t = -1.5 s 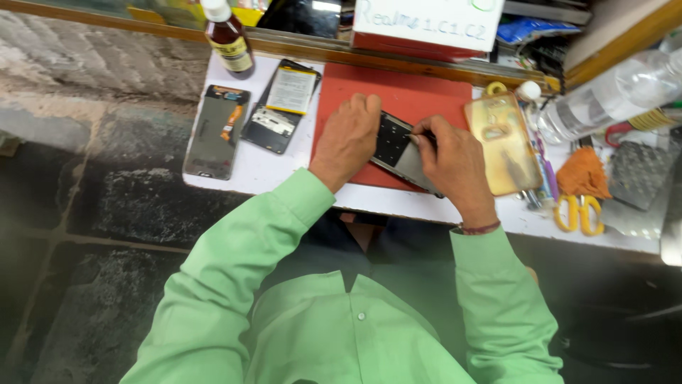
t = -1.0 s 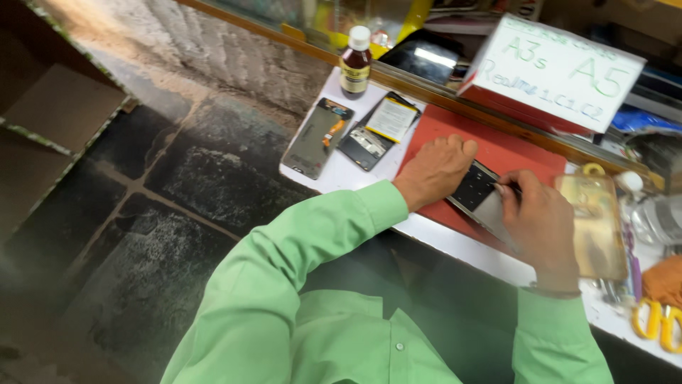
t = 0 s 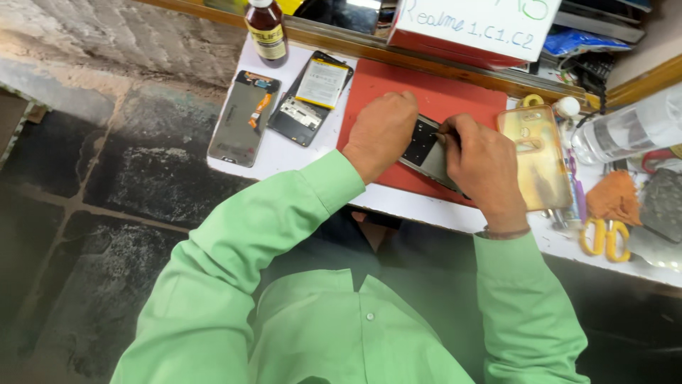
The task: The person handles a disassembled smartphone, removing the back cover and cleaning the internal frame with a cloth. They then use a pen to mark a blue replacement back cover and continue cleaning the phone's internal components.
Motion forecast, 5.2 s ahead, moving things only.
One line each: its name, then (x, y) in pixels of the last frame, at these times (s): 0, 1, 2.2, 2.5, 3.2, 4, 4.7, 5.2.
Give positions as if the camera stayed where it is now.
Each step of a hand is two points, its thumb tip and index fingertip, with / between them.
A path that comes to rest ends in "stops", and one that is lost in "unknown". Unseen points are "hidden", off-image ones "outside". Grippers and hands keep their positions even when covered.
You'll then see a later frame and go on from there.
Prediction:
gray and black phone frame: (432, 153) (427, 153) (428, 155) (428, 153) (424, 155) (422, 161) stops
small thin metal blade: (438, 134) (436, 138) (431, 136) (431, 136) (449, 138) (469, 140) (466, 140) (462, 139)
left hand: (400, 114)/(402, 112) (398, 120)/(390, 114) (393, 124)/(391, 120) (389, 123)/(389, 118) (394, 155)/(392, 139) (396, 166)/(394, 149) stops
right hand: (443, 134)/(448, 129) (443, 137)/(446, 133) (438, 137)/(442, 131) (436, 139)/(442, 132) (482, 141)/(489, 141) (468, 141)/(469, 140) (468, 140)/(468, 140) (460, 142)/(461, 142)

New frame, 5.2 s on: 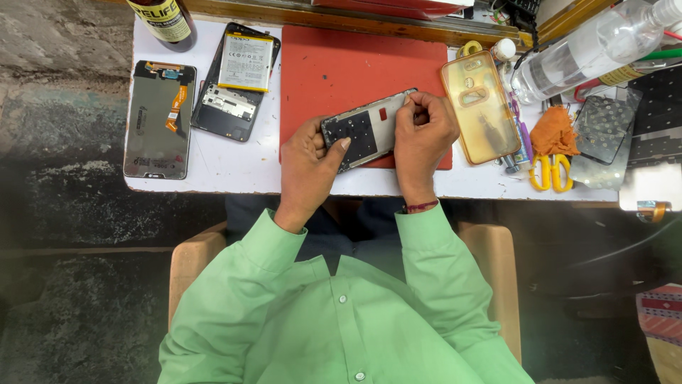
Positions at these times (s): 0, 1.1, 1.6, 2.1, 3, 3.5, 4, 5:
gray and black phone frame: (372, 130) (371, 130) (363, 129) (361, 124) (358, 122) (356, 123) (357, 123) (365, 128)
left hand: (345, 140)/(341, 123) (345, 141)/(340, 122) (351, 175)/(319, 122) (348, 177)/(317, 112) (349, 175)/(314, 119) (349, 176)/(313, 119) (348, 174)/(313, 118) (354, 123)/(346, 107)
right hand: (408, 100)/(409, 99) (409, 100)/(411, 99) (398, 101)/(400, 100) (394, 102)/(395, 101) (395, 101)/(395, 98) (392, 101)/(391, 99) (384, 102)/(384, 100) (393, 97)/(394, 96)

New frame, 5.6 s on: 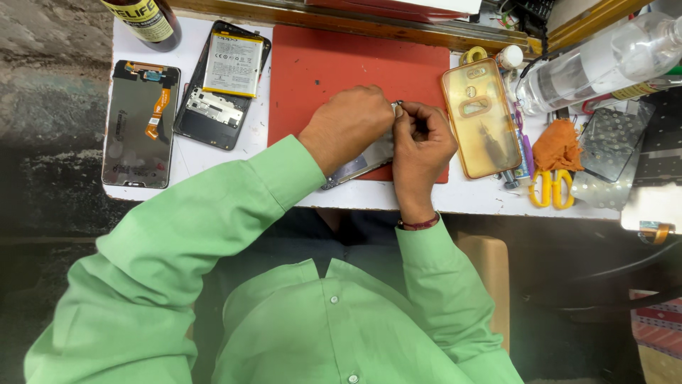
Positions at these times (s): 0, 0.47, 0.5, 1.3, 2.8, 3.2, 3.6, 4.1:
left hand: (375, 118)/(371, 116) (377, 121)/(376, 121) (376, 120)/(374, 119) (369, 118)/(364, 103) (386, 117)/(380, 116) (372, 108)/(374, 105) (374, 115)/(371, 102) (374, 105)/(371, 95)

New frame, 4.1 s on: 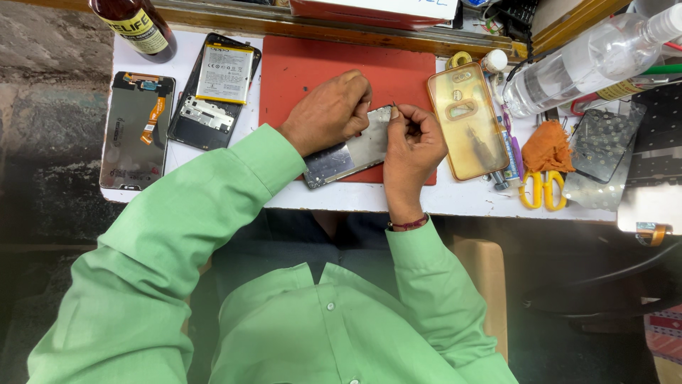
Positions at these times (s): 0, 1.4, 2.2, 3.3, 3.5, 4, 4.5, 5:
gray and black phone frame: (350, 147) (349, 146) (357, 148) (352, 148) (352, 148) (366, 149) (399, 114) (356, 108)
small thin metal blade: (394, 105) (396, 105) (418, 103) (422, 106) (432, 108) hidden hidden hidden
left hand: (363, 108)/(359, 99) (334, 57)/(332, 57) (378, 112)/(375, 111) (281, 48)/(269, 68) (254, 26)/(233, 27) (397, 126)/(384, 98) (366, 85)/(363, 89) (288, 41)/(360, 39)
right hand: (395, 110)/(397, 110) (396, 111)/(398, 111) (420, 111)/(422, 109) (424, 115)/(427, 113) (433, 115)/(435, 112) (442, 128)/(446, 126) (417, 117)/(422, 114) (357, 84)/(360, 81)

